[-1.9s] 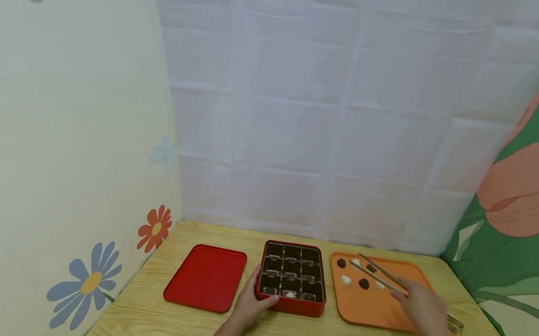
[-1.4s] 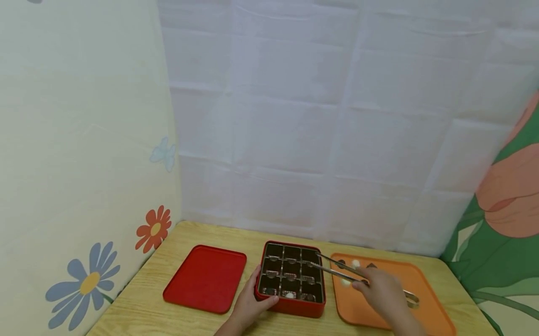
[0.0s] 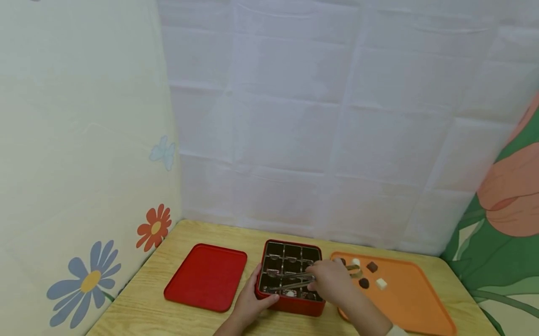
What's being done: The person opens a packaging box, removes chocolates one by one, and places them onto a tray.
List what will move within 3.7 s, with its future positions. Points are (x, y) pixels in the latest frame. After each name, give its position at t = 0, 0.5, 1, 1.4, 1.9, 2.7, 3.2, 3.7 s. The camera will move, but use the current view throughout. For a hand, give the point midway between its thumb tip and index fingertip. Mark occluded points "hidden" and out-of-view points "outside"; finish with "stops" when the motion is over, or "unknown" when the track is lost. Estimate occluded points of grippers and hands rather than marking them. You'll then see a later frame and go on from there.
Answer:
metal tongs: (310, 280) (304, 275) (298, 272) (296, 274) (298, 275) (311, 274) (320, 278) (339, 282)
dark square chocolate: (270, 291) (270, 291) (271, 290) (271, 290) (271, 289) (273, 279) (276, 274) (294, 267)
right hand: (297, 283) (293, 284) (286, 280) (281, 281) (288, 283) (295, 282) (304, 283) (322, 286)

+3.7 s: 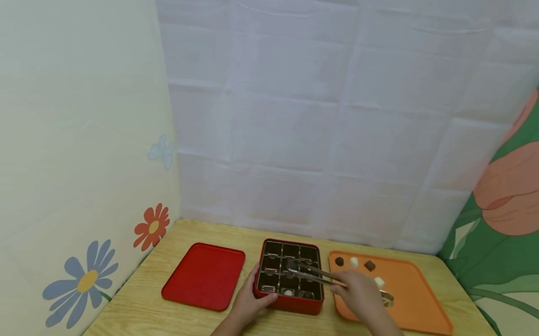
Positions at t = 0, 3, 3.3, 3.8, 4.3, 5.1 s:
metal tongs: (337, 281) (390, 318) (386, 305) (359, 289) (338, 283) (328, 278)
dark square chocolate: (292, 266) (347, 300) (347, 300) (347, 300) (347, 300) hidden
right hand: (320, 285) (378, 321) (366, 307) (340, 292) (322, 289) (314, 288)

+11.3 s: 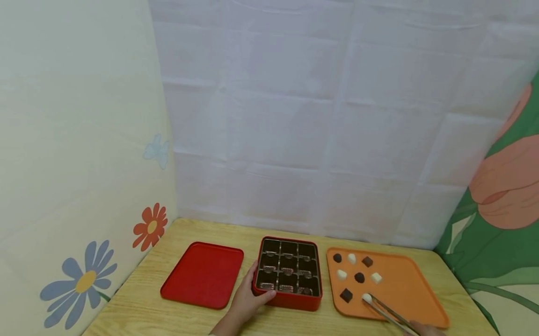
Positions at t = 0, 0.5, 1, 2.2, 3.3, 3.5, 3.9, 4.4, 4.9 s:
metal tongs: hidden hidden (407, 316) (365, 284) (340, 273) (337, 274) (336, 274) (338, 277) (346, 281)

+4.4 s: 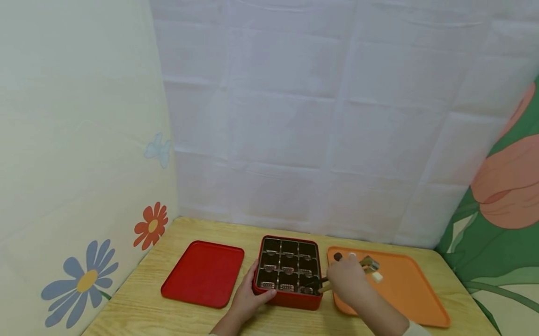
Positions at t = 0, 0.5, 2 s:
metal tongs: (339, 276) (347, 281) (392, 295)
round brown chocolate: (307, 290) (307, 287) (340, 272)
right hand: (328, 286) (331, 289) (371, 297)

